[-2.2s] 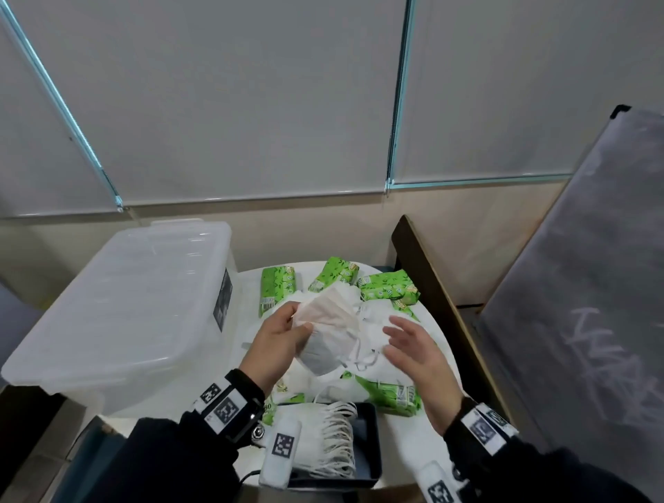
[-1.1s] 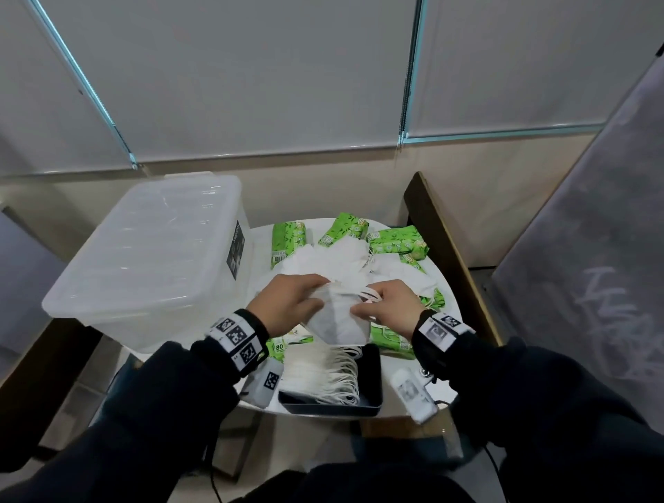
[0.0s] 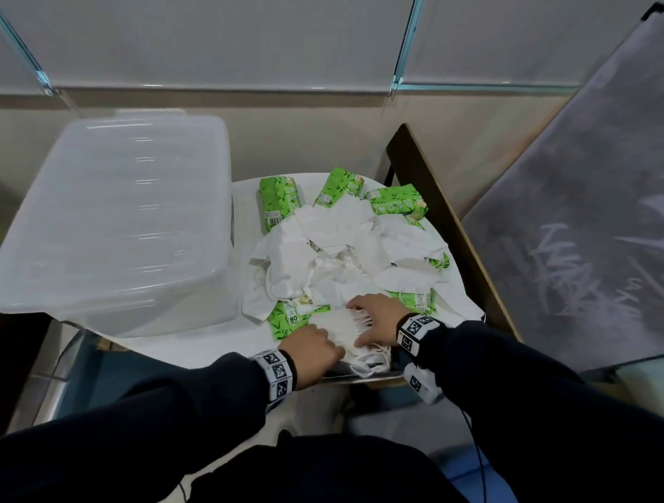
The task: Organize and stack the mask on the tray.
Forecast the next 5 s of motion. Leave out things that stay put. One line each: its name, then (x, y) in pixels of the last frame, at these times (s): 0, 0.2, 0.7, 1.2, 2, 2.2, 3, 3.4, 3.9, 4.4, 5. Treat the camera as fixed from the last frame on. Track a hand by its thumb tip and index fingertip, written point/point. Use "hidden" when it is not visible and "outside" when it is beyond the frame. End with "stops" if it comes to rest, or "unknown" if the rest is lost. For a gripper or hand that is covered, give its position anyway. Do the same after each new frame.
white folded face mask: hidden hidden hidden hidden hidden hidden hidden hidden (367, 250) (384, 255) (399, 263)
long white fish-shaped mask: hidden hidden hidden hidden hidden hidden hidden hidden hidden (304, 222) (305, 199)
left hand: (322, 359)/(331, 355) (332, 359)/(335, 352) (330, 370)/(327, 353) (314, 345)/(313, 352) (324, 304)/(324, 336) (310, 303)/(308, 312) (273, 261)/(282, 245) (330, 276)/(316, 240) (299, 210)/(297, 212) (315, 258)/(320, 246) (333, 237)/(343, 213)
right hand: (355, 344)/(348, 307) (346, 351)/(347, 332) (384, 365)/(387, 352) (353, 310)/(356, 331) (385, 306)/(382, 320) (418, 291)/(411, 292) (362, 260)/(362, 255) (354, 260)/(367, 239) (382, 236)/(380, 234) (401, 254)/(397, 247) (406, 261)/(407, 262)

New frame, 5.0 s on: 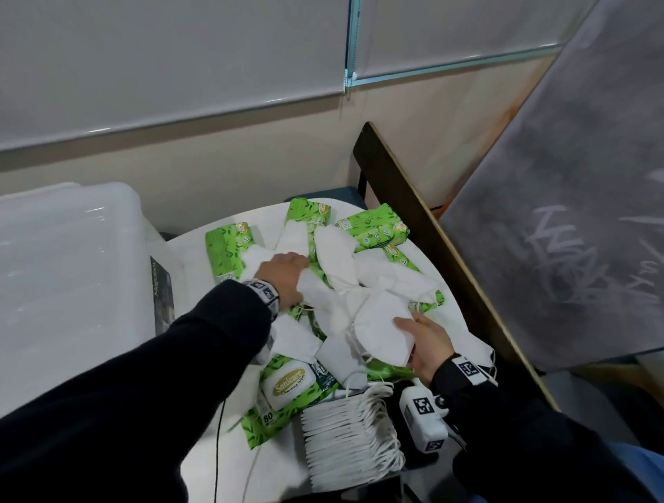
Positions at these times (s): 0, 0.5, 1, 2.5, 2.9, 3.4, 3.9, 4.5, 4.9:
white folded face mask: (384, 327) (386, 325) (368, 320) (392, 346) (409, 335) (396, 340) (315, 378) (299, 458) (280, 437)
white folded face mask: hidden hidden hidden (280, 352) (333, 327) (374, 339) (306, 377) (295, 458) (276, 438)
long white fish-shaped mask: (258, 259) (287, 276) (218, 277) stops
left hand: (300, 299)/(309, 264) (259, 275)/(255, 254) (363, 320)/(354, 306) (256, 346)/(252, 343) (301, 337)/(298, 335) (360, 350)/(347, 320) (288, 393)/(277, 373) (264, 436)/(278, 399) (245, 458)/(253, 443)
right hand: (392, 325)/(394, 323) (396, 323)/(396, 320) (384, 321)/(382, 313) (408, 345)/(404, 335) (429, 326)/(419, 306) (430, 337)/(443, 289) (371, 357)/(379, 372) (315, 442)/(325, 441) (334, 477)/(333, 393)

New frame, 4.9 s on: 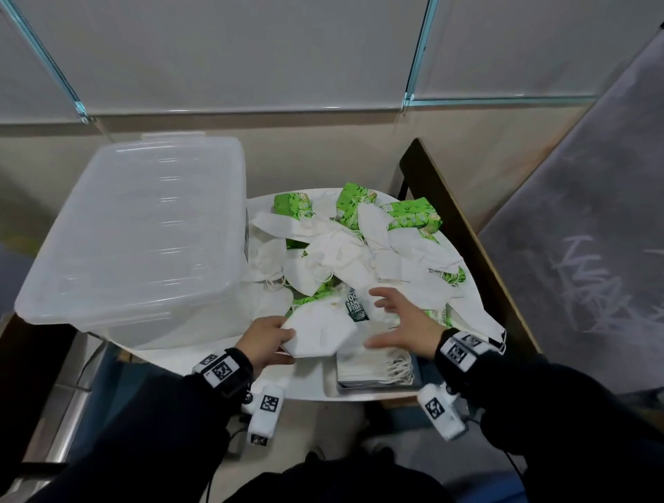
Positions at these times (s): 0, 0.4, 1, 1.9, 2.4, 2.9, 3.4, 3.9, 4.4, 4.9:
white folded face mask: (321, 329) (363, 336) (371, 366) hidden hidden hidden hidden hidden hidden hidden
white folded face mask: (317, 329) (361, 335) (369, 366) hidden hidden hidden hidden hidden hidden hidden
white folded face mask: (270, 301) (270, 301) (270, 301) (270, 301) (283, 288) (430, 282) (483, 277) (455, 253) (421, 260) (379, 299)
white folded face mask: hidden hidden hidden hidden hidden hidden (331, 250) (424, 258) (397, 272) (368, 304)
stack of white masks: (372, 365) (375, 369) (369, 347) (372, 352) (375, 358) stops
left hand: (293, 336)/(300, 329) (329, 333)/(333, 324) (359, 377)/(357, 373) (334, 331)/(320, 332) (289, 301)/(292, 298) (375, 254)/(374, 252) (328, 251)/(311, 224) (425, 251)/(424, 242) (395, 251)/(396, 228) (348, 282)/(353, 273)
right hand: (364, 345)/(369, 299) (380, 349)/(380, 329) (377, 379)/(378, 353) (413, 378)/(414, 366) (394, 295)/(393, 299) (423, 285)/(418, 278) (481, 292)/(474, 288) (449, 257)/(456, 264) (446, 246)/(462, 261) (393, 287)/(407, 298)

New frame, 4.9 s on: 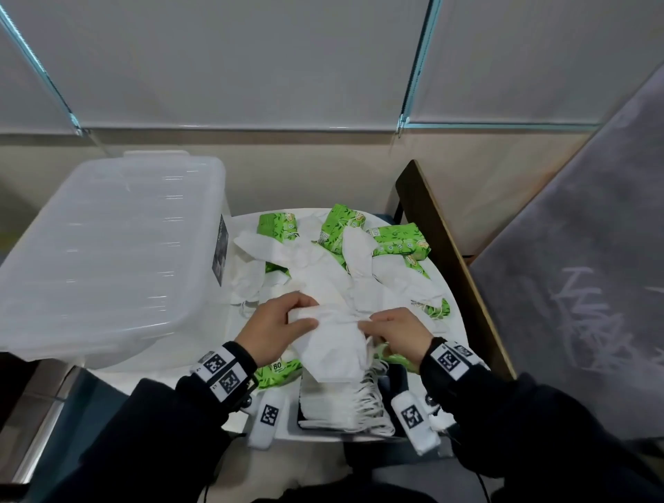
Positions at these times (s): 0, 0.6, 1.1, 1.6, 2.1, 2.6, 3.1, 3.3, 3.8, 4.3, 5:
white folded face mask: (336, 345) (299, 389) (285, 366) (337, 420) hidden hidden hidden hidden hidden hidden hidden
white folded face mask: (332, 344) (301, 381) (287, 359) (336, 414) hidden hidden hidden hidden hidden hidden hidden
stack of white masks: (342, 401) (342, 401) (332, 392) (337, 385) (345, 392) (339, 390) (340, 389) (345, 392) (345, 388) (347, 396) (338, 399)
left hand: (313, 320)/(318, 310) (277, 365)/(284, 361) (265, 370)/(267, 365) (311, 434)/(319, 426) (319, 417)/(304, 407) (304, 379)/(301, 402) (332, 376)/(310, 336) (344, 441)/(339, 354) (327, 425)/(340, 354) (347, 452)/(335, 359) (284, 308)/(279, 296)
right hand: (361, 327)/(374, 340) (353, 338)/(356, 334) (343, 430)/(343, 356) (344, 411)/(347, 356) (371, 375)/(378, 392) (355, 356)/(356, 371) (360, 361)/(352, 375) (362, 358)/(354, 374) (371, 357)/(352, 371) (364, 359)/(348, 372) (371, 304)/(364, 305)

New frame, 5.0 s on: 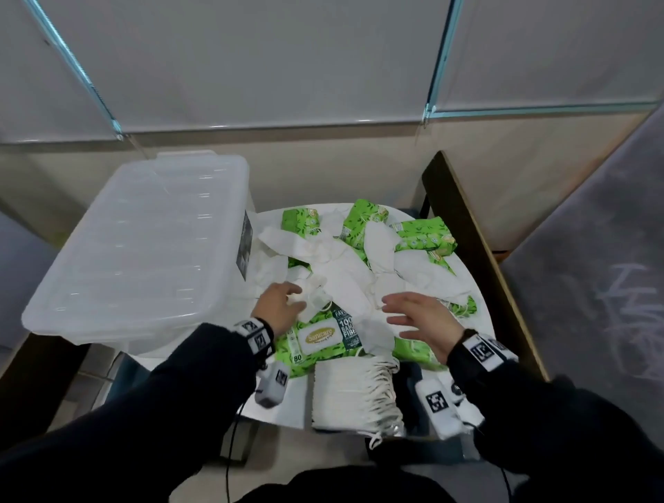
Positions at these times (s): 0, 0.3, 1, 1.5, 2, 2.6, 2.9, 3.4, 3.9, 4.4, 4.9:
white folded face mask: (270, 270) (275, 270) (284, 269) (319, 250) (369, 269) (414, 270) (415, 275) (371, 264) (298, 295) (290, 302) (305, 318)
left hand: (304, 303)/(299, 291) (282, 281)/(276, 269) (282, 282)/(273, 273) (286, 265)/(285, 275) (299, 281)/(292, 289) (406, 266)/(408, 266) (396, 271)/(388, 249) (352, 241)/(382, 259) (291, 295)/(297, 284) (286, 286)/(291, 269) (297, 324)/(302, 292)
right hand: (389, 301)/(383, 302) (337, 263)/(333, 266) (294, 275)/(301, 277) (350, 259)/(345, 259) (383, 275)/(385, 269) (413, 278)/(408, 269) (435, 283)/(428, 264) (410, 285)/(371, 283) (360, 324)/(336, 321) (337, 295)/(345, 265) (368, 294)/(375, 312)

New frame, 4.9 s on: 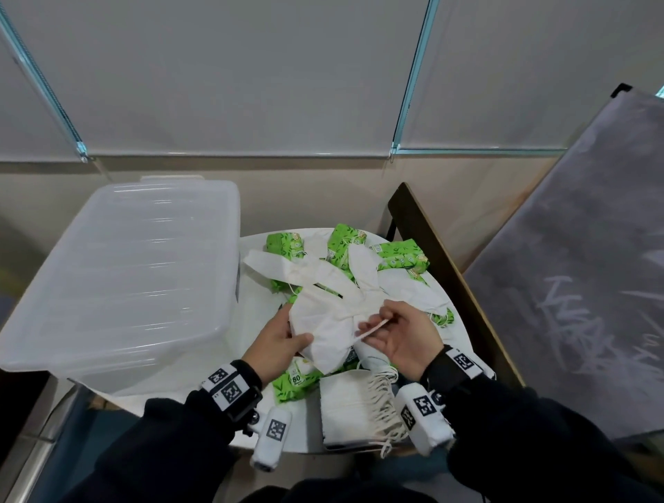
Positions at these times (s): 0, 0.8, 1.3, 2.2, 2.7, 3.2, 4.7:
white folded face mask: (324, 329) (319, 361) (371, 395) (360, 417) (367, 421) (372, 424) hidden
stack of white masks: (359, 408) (359, 408) (354, 417) (352, 394) (358, 396) (361, 396) (351, 402)
left hand: (309, 338)/(312, 307) (297, 362)/(297, 351) (335, 400)/(341, 389) (335, 433)/(342, 419) (349, 430)/(358, 424) (334, 436)/(363, 422) (335, 399)/(327, 411)
right hand: (378, 303)/(388, 318) (369, 386)/(369, 336) (369, 405)/(364, 387) (379, 417)/(361, 364) (389, 413)/(387, 403) (403, 419)/(400, 414) (366, 376)/(363, 400)

